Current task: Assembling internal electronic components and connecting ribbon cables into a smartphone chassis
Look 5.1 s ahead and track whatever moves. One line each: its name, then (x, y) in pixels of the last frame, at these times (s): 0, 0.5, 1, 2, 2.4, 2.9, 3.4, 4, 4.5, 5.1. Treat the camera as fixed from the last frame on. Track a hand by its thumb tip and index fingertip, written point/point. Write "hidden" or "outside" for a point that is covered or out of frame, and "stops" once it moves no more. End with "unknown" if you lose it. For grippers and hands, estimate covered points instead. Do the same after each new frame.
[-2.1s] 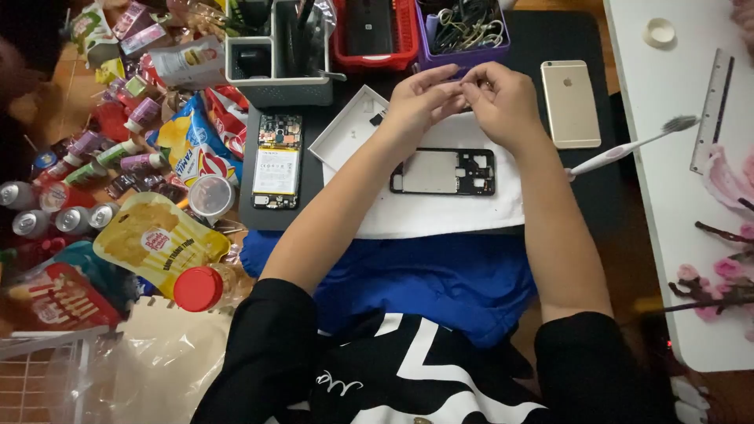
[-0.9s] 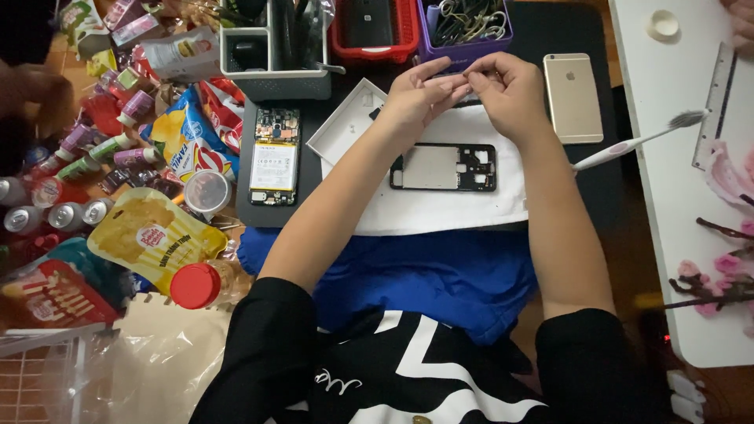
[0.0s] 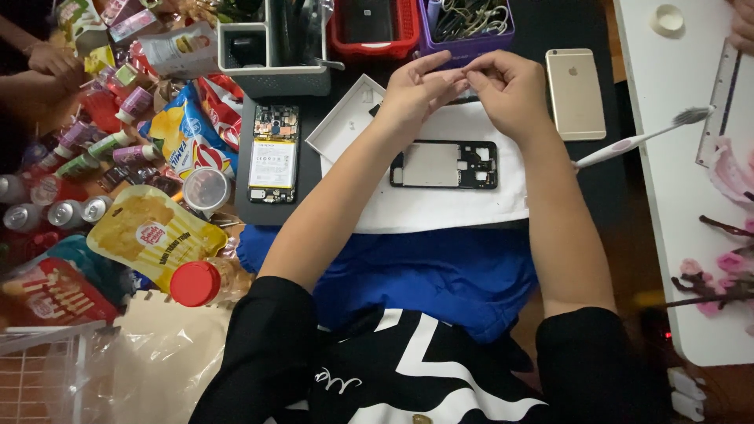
black phone midframe with silver plate: (444, 165) (444, 165) (444, 165) (435, 194) (435, 191) (435, 190) (431, 191) stops
white towel: (436, 196) (436, 196) (436, 196) (455, 219) (445, 151) stops
clear plastic compartment box: hidden (459, 84) (467, 80) (467, 82) (467, 81) (482, 94) (465, 79) stops
tiny metal phone component: (464, 72) hidden hidden hidden hidden hidden hidden hidden (440, 184) (433, 184)
left hand: (456, 79)/(448, 53) (436, 57)/(426, 30) (439, 127)/(458, 104) (415, 175)/(426, 153) (416, 175)/(425, 156) (417, 176)/(426, 159) (414, 177)/(425, 157) (411, 173)/(407, 150) (428, 182)/(409, 153) (427, 186)/(410, 156)
right hand: (467, 74)/(463, 71) (484, 65)/(478, 56) (475, 92)/(476, 74) (433, 132)/(430, 139) (464, 107)/(458, 81) (478, 108)/(480, 96) (474, 86)/(473, 66) (478, 146)/(479, 141) (453, 179)/(463, 177) (446, 183)/(454, 183)

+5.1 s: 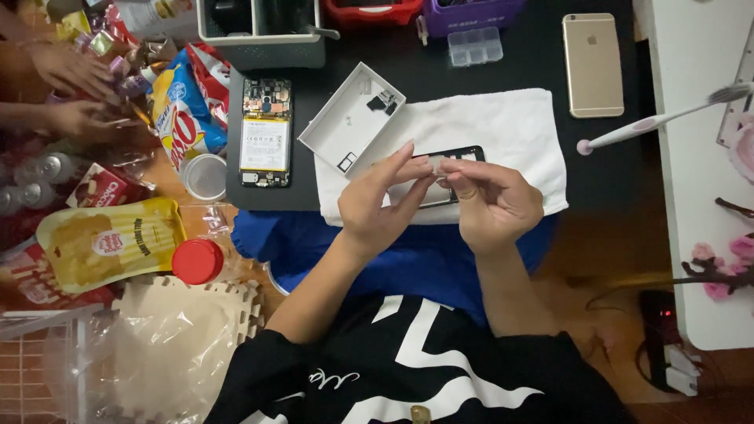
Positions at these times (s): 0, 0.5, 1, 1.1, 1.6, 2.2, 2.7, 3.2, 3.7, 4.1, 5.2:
tiny metal phone component: (438, 172) (440, 173) (440, 175) (440, 179) (449, 221) (445, 227) (446, 223) (454, 228) (459, 248) (457, 247) (467, 153)
left hand: (431, 173)/(414, 142) (434, 173)/(415, 144) (433, 174)/(410, 143) (435, 176)/(407, 145) (434, 222)/(415, 154) (436, 232)/(424, 161) (440, 230)/(425, 160) (447, 232)/(423, 164) (448, 253)/(426, 181) (447, 253)/(425, 181) (463, 157)/(453, 115)
right hand: (453, 171)/(462, 170) (453, 169)/(464, 170) (449, 175)/(462, 176) (454, 177)/(464, 176) (469, 214)/(486, 214) (464, 225)/(480, 223) (464, 223)/(477, 223) (460, 228)/(476, 228) (460, 250)/(480, 254) (467, 253)/(488, 257) (484, 140)/(487, 148)

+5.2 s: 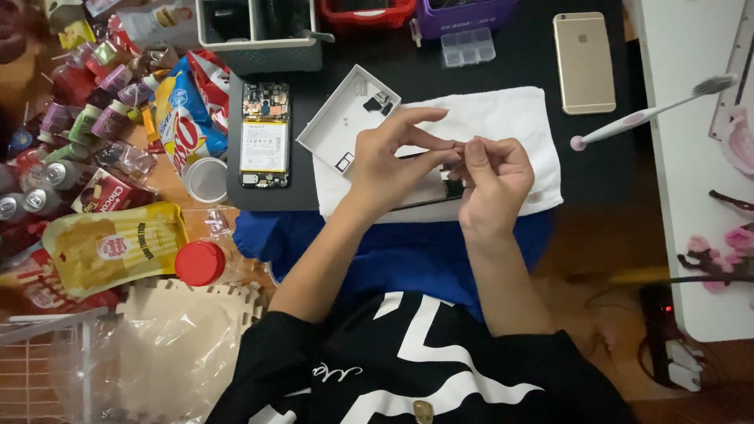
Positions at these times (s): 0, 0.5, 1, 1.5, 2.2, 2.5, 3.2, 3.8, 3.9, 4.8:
black phone midframe with silver plate: (429, 188) (429, 188) (439, 177) stops
tiny metal phone component: (459, 150) (461, 146) (483, 152) (485, 150) (484, 157) stops
left hand: (456, 153)/(444, 112) (461, 165)/(445, 100) (440, 212)/(435, 160) stops
right hand: (476, 137)/(480, 145) (481, 131)/(480, 138) (502, 121)/(503, 115) (493, 132)/(492, 122) (489, 130)/(487, 131) (489, 131)/(486, 134) (484, 137)/(485, 139) stops

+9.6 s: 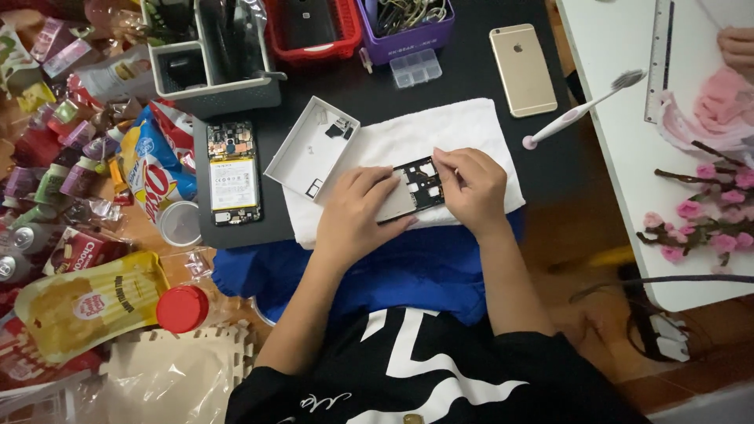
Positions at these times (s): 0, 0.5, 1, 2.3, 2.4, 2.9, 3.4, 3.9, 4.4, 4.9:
black phone midframe with silver plate: (405, 190) (405, 191) (405, 189) (404, 191) (404, 191) (403, 189) (403, 190) (399, 187) (390, 191) (390, 191)
tiny metal phone component: hidden hidden hidden hidden hidden hidden hidden (442, 137) (416, 65) hidden
left hand: (409, 219)/(398, 179) (409, 219)/(396, 181) (410, 219)/(397, 181) (409, 219)/(398, 181) (408, 219)/(397, 181) (408, 218)/(397, 181) (409, 218)/(397, 182) (407, 213)/(388, 166) (370, 109)/(362, 81) (382, 94)/(375, 76)
right hand: (434, 154)/(433, 160) (433, 155)/(437, 167) (433, 155)/(441, 170) (436, 155)/(444, 169) (434, 154)/(439, 171) (438, 151)/(449, 169) (441, 148)/(452, 158) (439, 115)/(454, 121) (417, 39)/(416, 31) (427, 52)/(419, 48)

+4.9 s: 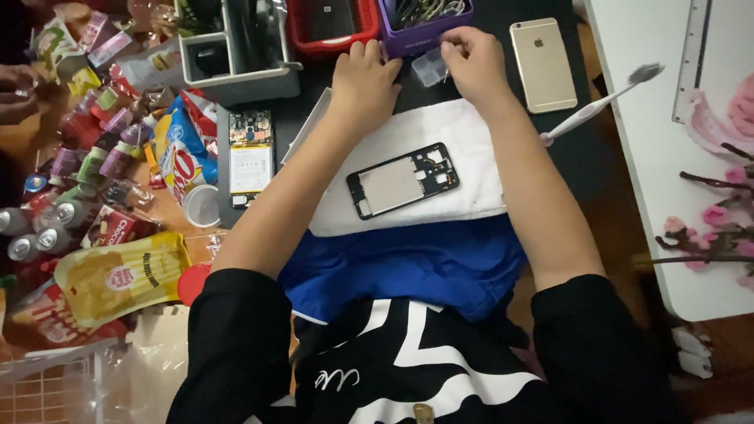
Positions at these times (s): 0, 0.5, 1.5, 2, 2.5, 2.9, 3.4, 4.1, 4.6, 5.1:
small translucent plastic piece: (384, 52) (384, 52) (384, 52) (384, 52) (384, 52) (384, 52) hidden hidden (389, 64) (394, 68)
left hand: (400, 85)/(393, 68) (398, 87)/(392, 67) (399, 90)/(387, 70) (391, 98)/(387, 85) (382, 102)/(383, 97) (355, 87)/(363, 84) (391, 74)/(377, 54) (391, 61)/(380, 55) (399, 73)/(381, 60) (400, 85)/(398, 55)
right hand: (446, 44)/(439, 39) (440, 47)/(436, 38) (452, 62)/(446, 51) (452, 64)/(446, 53) (452, 66)/(439, 60) (449, 66)/(438, 55) (452, 67)/(436, 59) (448, 58)/(430, 35) (443, 61)/(431, 39) (456, 54)/(432, 60)

